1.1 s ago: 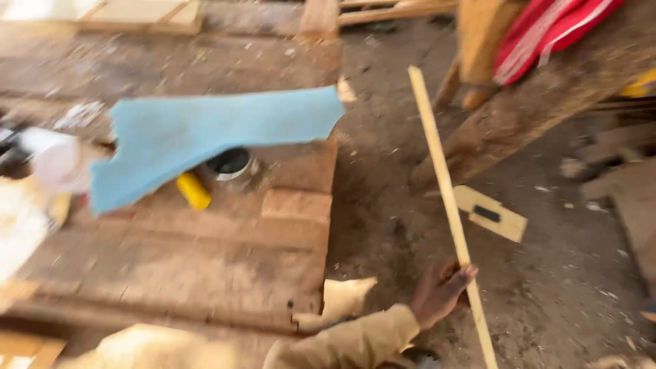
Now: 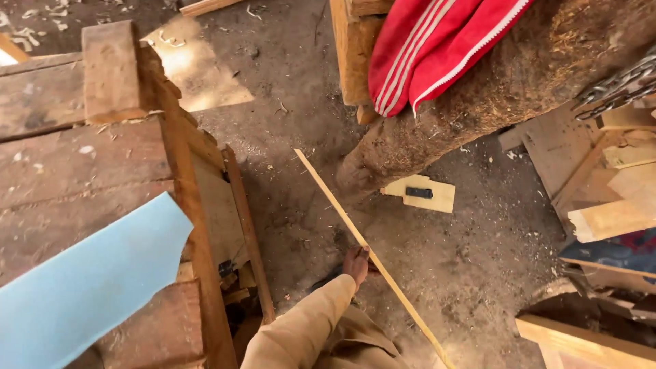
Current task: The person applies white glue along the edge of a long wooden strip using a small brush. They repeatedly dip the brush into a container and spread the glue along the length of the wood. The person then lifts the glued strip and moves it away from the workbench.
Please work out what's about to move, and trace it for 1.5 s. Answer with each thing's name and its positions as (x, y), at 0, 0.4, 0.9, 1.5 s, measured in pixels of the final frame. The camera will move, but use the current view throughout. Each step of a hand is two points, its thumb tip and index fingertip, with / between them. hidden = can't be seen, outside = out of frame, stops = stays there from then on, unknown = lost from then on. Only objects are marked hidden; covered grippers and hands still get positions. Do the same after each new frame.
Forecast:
long thin wooden strip: (376, 261) (395, 266) (455, 345) (464, 368)
left hand: (366, 245)/(369, 247) (373, 229)/(375, 238) (380, 225)/(382, 231) (381, 243)/(385, 254)

